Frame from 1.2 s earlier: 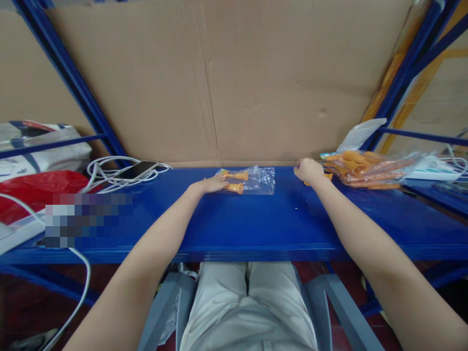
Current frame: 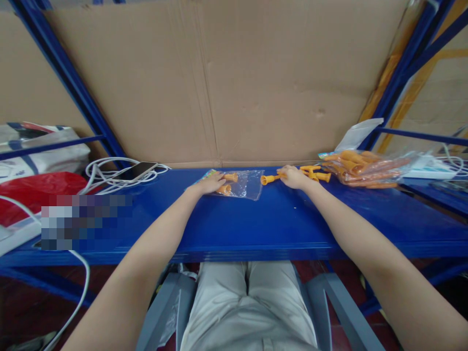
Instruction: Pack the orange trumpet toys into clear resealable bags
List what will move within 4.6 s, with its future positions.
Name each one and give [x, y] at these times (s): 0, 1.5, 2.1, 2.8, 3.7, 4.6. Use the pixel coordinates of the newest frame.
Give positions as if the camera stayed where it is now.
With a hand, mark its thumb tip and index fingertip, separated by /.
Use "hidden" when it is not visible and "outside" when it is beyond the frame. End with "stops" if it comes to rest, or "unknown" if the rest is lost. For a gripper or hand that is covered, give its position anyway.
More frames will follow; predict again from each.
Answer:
clear resealable bag: [235, 183] [236, 187] [240, 189] [246, 185] stops
orange trumpet toy: hidden [267, 179] [259, 180] [257, 175] [251, 178] [249, 179]
left hand: [226, 180]/[225, 174] [223, 177]/[222, 182] [226, 176]/[226, 182] [228, 175]/[231, 178] [233, 176]/[234, 173] [237, 179]/[235, 172]

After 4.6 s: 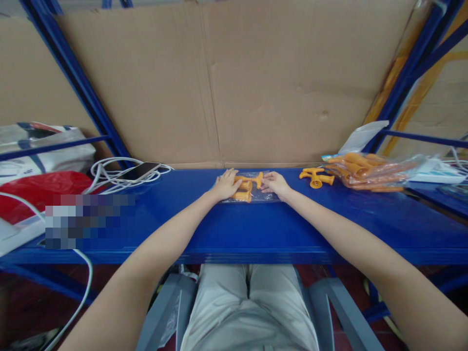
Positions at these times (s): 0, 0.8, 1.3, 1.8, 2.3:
clear resealable bag: [250, 187] [247, 183] [242, 180] [241, 181] [245, 183]
orange trumpet toy: [252, 180] [246, 178] [240, 176] [239, 176] [245, 178]
orange trumpet toy: [314, 178] [314, 178] [296, 178] [290, 171] [267, 181]
left hand: [240, 180]/[238, 173] [237, 182]/[236, 186] [229, 178]/[230, 180] [227, 178]/[227, 180] [236, 181]/[237, 181]
right hand: [261, 180]/[263, 177] [286, 168]/[280, 166] [294, 172]/[291, 176] [294, 174]/[290, 171] [269, 184]/[265, 182]

